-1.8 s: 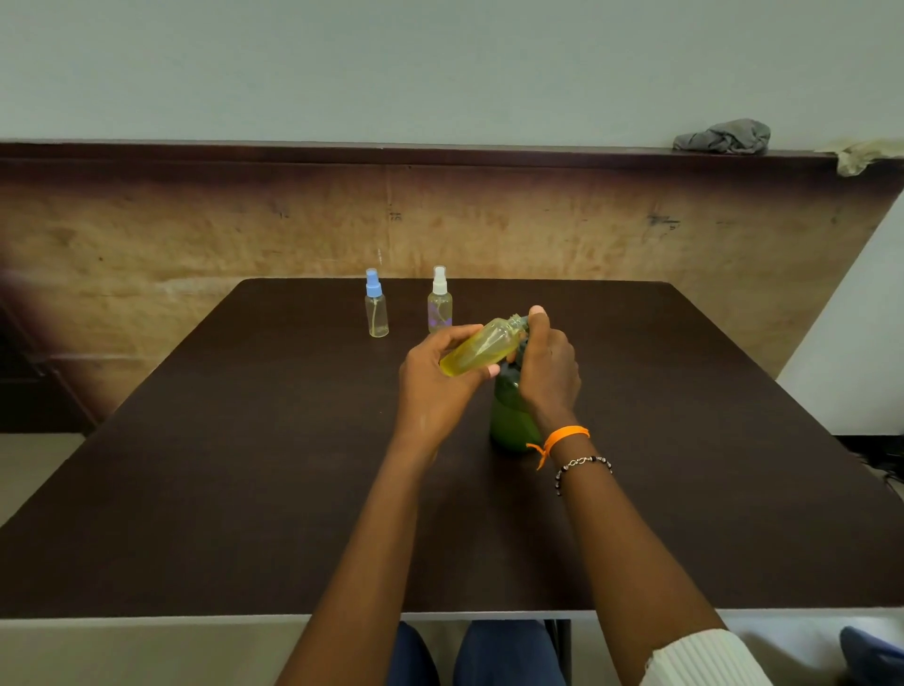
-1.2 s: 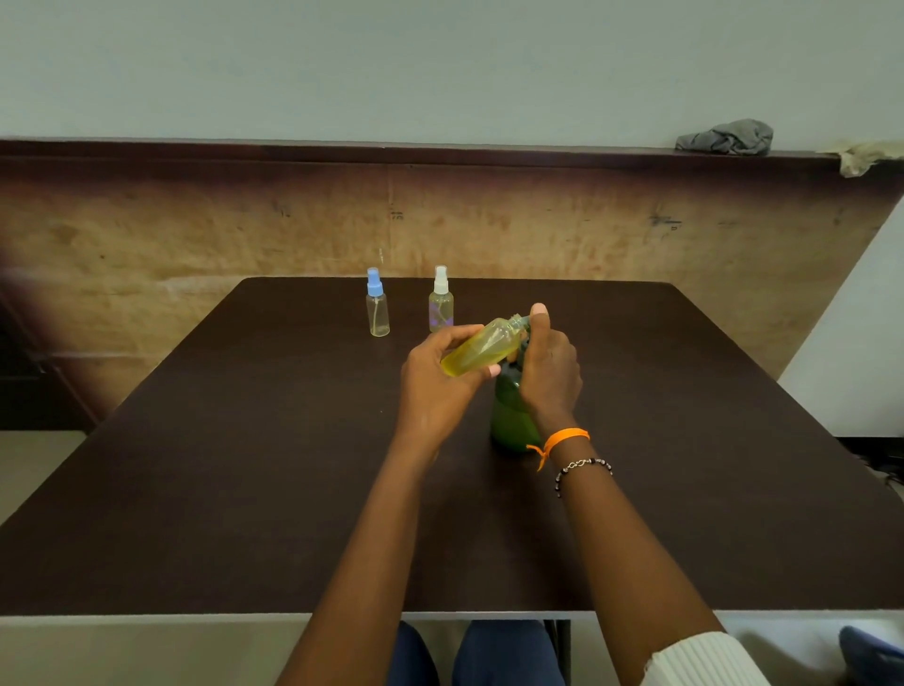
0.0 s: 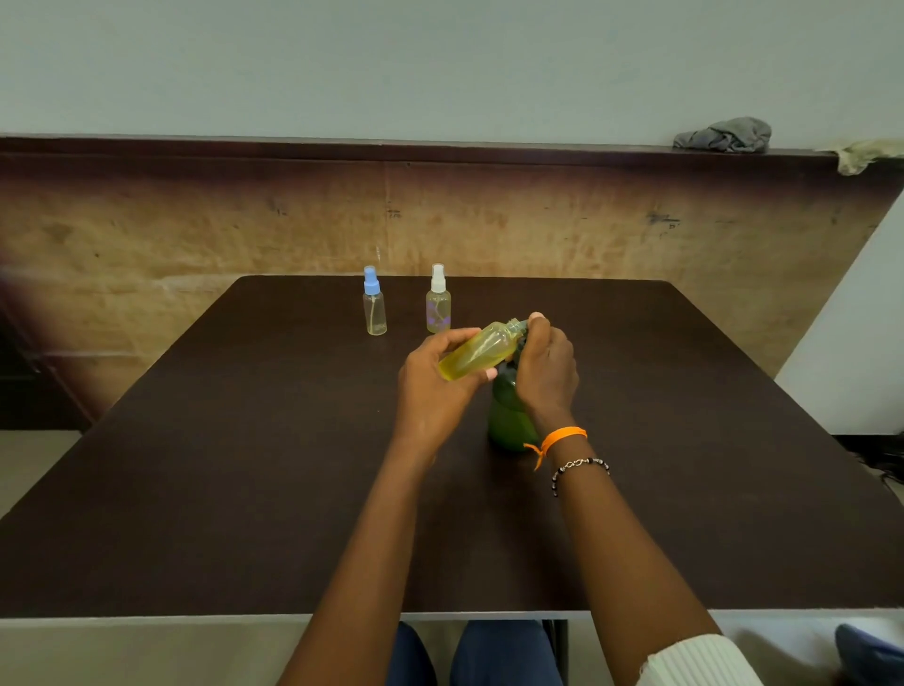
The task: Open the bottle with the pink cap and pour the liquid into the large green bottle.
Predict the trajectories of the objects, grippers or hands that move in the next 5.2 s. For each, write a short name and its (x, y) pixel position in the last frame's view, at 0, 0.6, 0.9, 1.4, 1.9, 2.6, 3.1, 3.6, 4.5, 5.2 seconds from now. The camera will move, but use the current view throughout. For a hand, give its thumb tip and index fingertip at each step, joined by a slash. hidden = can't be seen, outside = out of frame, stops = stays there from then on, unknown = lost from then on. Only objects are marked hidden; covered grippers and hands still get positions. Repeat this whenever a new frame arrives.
right hand: (541, 310)/(522, 350) (541, 309)/(523, 352) (540, 301)/(518, 360) (542, 310)/(524, 355) (542, 311)/(526, 355) (542, 306)/(522, 356) (557, 259)/(516, 311) (513, 278)/(501, 326) (506, 277)/(498, 318) (515, 295)/(502, 326)

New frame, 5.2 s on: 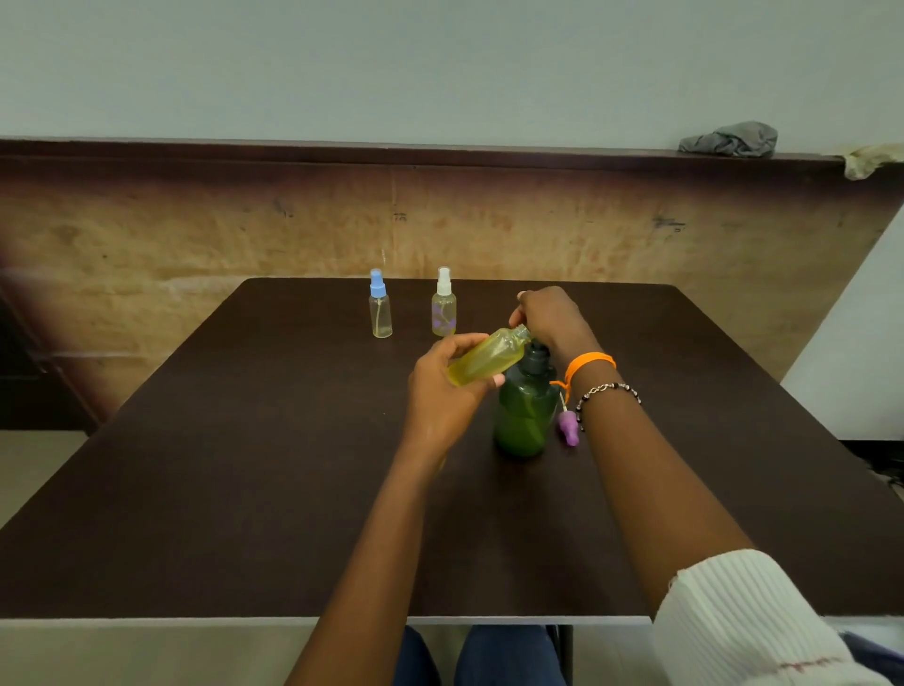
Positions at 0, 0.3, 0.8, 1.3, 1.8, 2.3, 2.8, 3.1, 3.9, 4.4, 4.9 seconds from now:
right hand: (521, 299)/(508, 330) (514, 284)/(504, 321) (516, 286)/(504, 327) (518, 286)/(512, 318) (516, 294)/(511, 318) (512, 302)/(505, 334) (518, 300)/(505, 331) (502, 292)/(504, 326) (510, 294)/(502, 330) (511, 276)/(507, 332) (522, 261)/(511, 317)

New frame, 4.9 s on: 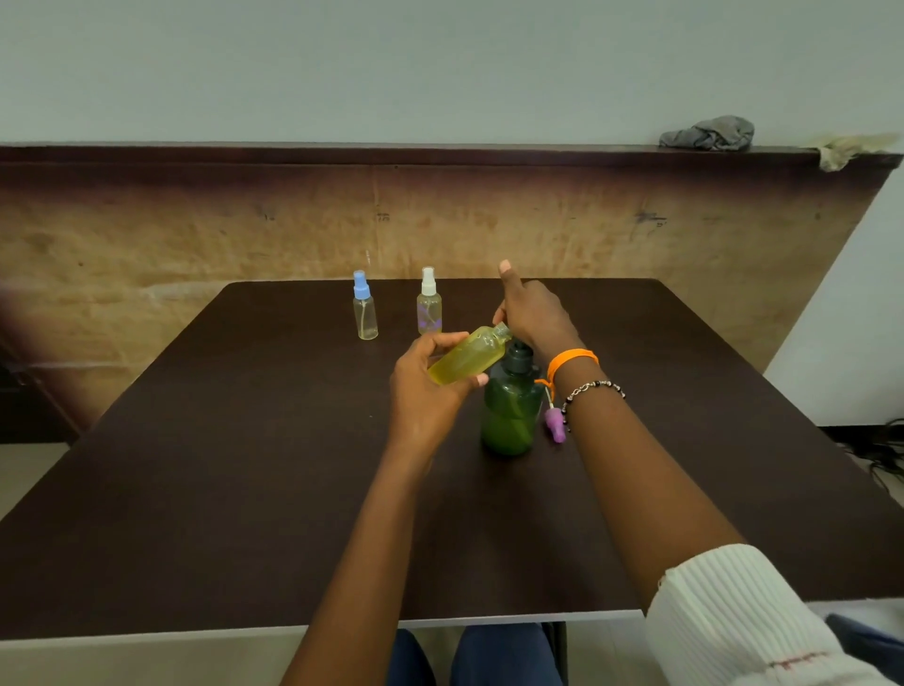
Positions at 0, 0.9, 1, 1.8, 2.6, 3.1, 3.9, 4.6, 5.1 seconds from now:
small clear bottle of yellow liquid: (470, 355) (471, 356) (471, 356) (471, 359) (472, 357) (471, 357) (471, 358) (471, 358) (470, 389)
large green pump bottle: (511, 405) (511, 404) (510, 403) (510, 406) (511, 404) (512, 406) (511, 405) (511, 405) (508, 423)
left hand: (487, 378)/(471, 337) (480, 371)/(475, 330) (478, 370)/(473, 327) (488, 381)/(469, 339) (488, 380)/(471, 339) (488, 379)/(473, 337) (486, 380)/(471, 340) (485, 376)/(472, 337) (475, 401)/(469, 374)
right hand: (504, 259)/(496, 315) (504, 265)/(501, 310) (505, 266)/(499, 311) (499, 290)/(491, 326) (496, 287)/(492, 320) (495, 289)/(487, 323) (497, 298)/(491, 325) (501, 293)/(488, 325) (530, 263)/(501, 305)

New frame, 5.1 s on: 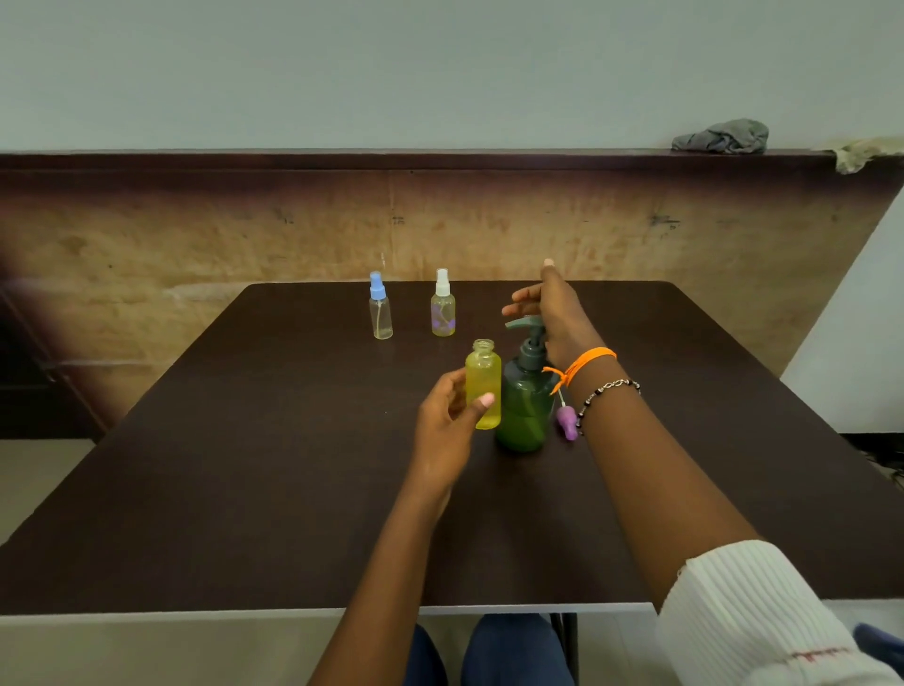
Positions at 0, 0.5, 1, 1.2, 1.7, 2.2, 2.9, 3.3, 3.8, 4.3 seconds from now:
small clear bottle of yellow liquid: (483, 385) (481, 416) (477, 426) stops
pink spray cap with tube: (568, 420) (568, 420) (580, 414) (593, 421) (605, 393) (510, 401) (511, 400) (500, 400) (500, 395) (509, 392)
left hand: (489, 397)/(482, 371) (492, 433)/(480, 398) (488, 441)/(477, 407) (491, 443)/(478, 409) (492, 449)/(482, 412) (495, 449)/(489, 406) (489, 445)/(486, 406) (484, 442)/(480, 403) stops
right hand: (543, 263)/(514, 303) (575, 378)/(573, 384) (578, 410)/(590, 413) (586, 416)/(597, 412) (612, 380)/(608, 374) (514, 404)/(499, 384) (503, 401)/(499, 393) (505, 409)/(483, 397) (494, 408)/(481, 393) (479, 391)/(489, 391)

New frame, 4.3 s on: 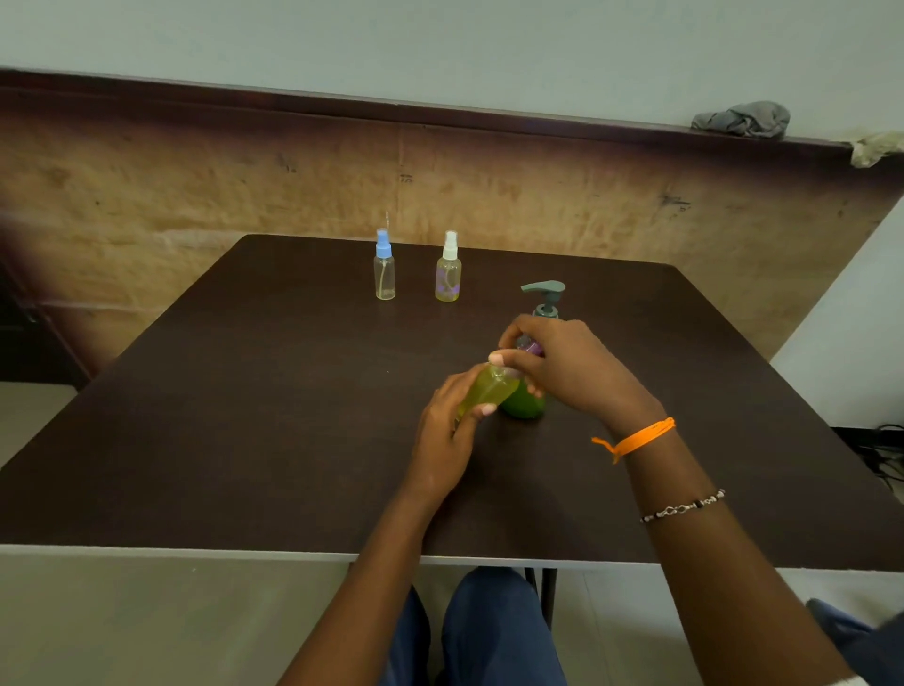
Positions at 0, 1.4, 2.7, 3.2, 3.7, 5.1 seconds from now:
small clear bottle of yellow liquid: (487, 390) (492, 367) (499, 371) (508, 385) (481, 373) (482, 376)
pink spray cap with tube: (525, 352) (520, 303) (522, 300) (529, 306) (495, 307) (510, 329)
left hand: (492, 400)/(491, 364) (500, 370)/(495, 324) (510, 378)/(514, 337) (508, 376)/(528, 358) (493, 379)/(497, 347) (496, 388)/(494, 343)
right hand: (490, 353)/(499, 354) (505, 319)/(512, 289) (502, 312)/(499, 289) (520, 314)/(495, 294) (480, 313)/(467, 303) (493, 344)/(492, 326)

